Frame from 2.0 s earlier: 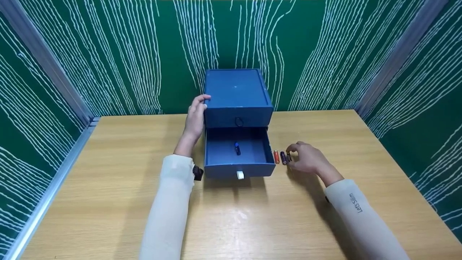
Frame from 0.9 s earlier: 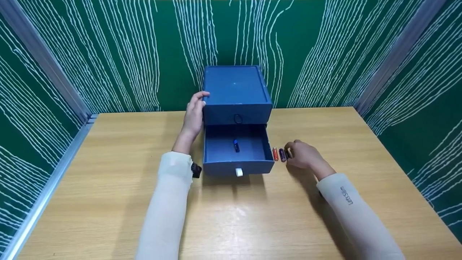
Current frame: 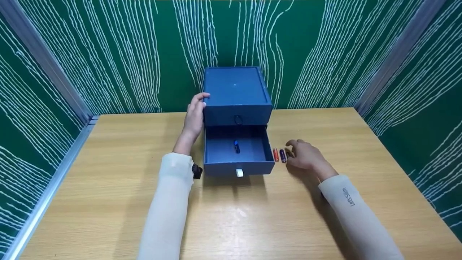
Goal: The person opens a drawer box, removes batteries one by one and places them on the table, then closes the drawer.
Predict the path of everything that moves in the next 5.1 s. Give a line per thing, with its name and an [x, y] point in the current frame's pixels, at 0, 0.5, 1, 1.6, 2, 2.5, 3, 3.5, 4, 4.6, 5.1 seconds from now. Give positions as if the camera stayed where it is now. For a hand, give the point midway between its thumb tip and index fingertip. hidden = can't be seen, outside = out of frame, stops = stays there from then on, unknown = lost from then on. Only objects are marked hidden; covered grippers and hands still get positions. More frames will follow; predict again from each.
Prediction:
right hand: [296, 150] [298, 146] [296, 143] [289, 141] [286, 139] [274, 137] [257, 140] [250, 141] [247, 143] stops

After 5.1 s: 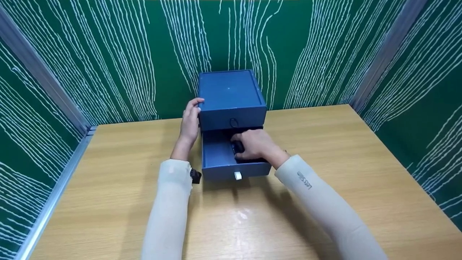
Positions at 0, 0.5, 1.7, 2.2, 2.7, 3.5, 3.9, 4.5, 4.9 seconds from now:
blue and black battery: [235, 148] [235, 148] [234, 148] [233, 147] [235, 145] [247, 137] [257, 135] [271, 132] [280, 130]
right hand: [243, 147] [243, 148] [243, 147] [242, 147] [244, 146] [256, 138] [265, 134] [279, 132] [288, 130]

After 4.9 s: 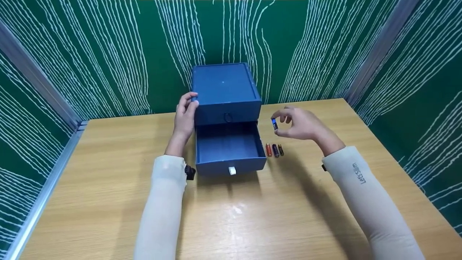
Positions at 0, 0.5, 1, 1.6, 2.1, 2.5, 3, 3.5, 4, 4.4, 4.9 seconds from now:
blue and black battery: [275, 124] [281, 128] [284, 137] [285, 144] [286, 147] stops
right hand: [283, 125] [289, 129] [292, 138] [293, 143] [293, 147] [294, 148] [293, 148] [294, 148] [289, 141] [286, 142] [282, 143]

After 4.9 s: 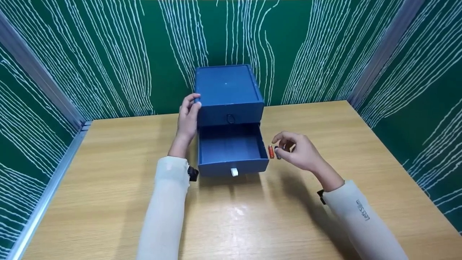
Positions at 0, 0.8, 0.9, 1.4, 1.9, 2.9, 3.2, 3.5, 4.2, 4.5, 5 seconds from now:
blue drawer with white pull tab: [232, 153] [232, 153] [232, 153] [232, 153] [232, 153] [232, 153] [232, 151] [231, 149] [230, 142] [230, 140] [230, 137]
right hand: [284, 145] [272, 153] [270, 156] [259, 170] [249, 180] [247, 177] [245, 174] [244, 171] [244, 161] [243, 157] [243, 150]

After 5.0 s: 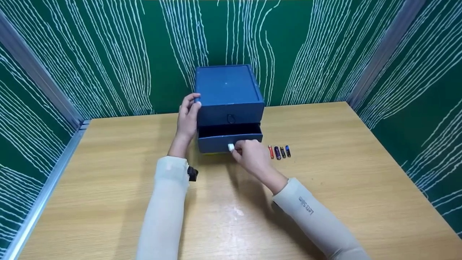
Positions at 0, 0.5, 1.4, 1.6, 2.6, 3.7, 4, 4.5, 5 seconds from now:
yellow drawer with loop handle: [220, 153] [220, 153] [220, 153] [220, 153] [220, 153] [226, 147] [228, 151] [229, 154] [230, 158]
right hand: [243, 150] [243, 144] [241, 138] [240, 140] [238, 153] [239, 153] [240, 157] [243, 165] [243, 172]

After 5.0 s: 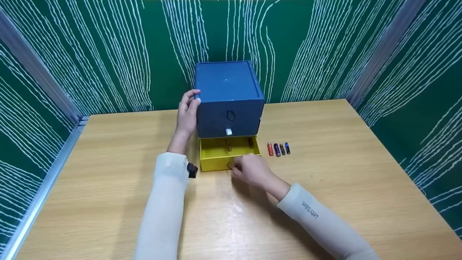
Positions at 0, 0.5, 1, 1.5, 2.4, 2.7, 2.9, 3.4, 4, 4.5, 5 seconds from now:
yellow drawer with loop handle: [230, 155] [230, 158] [231, 162] [231, 164] stops
right hand: [243, 169] [244, 174] [245, 180] [246, 184] [244, 185] [244, 182] [246, 176] [245, 159] [241, 155] stops

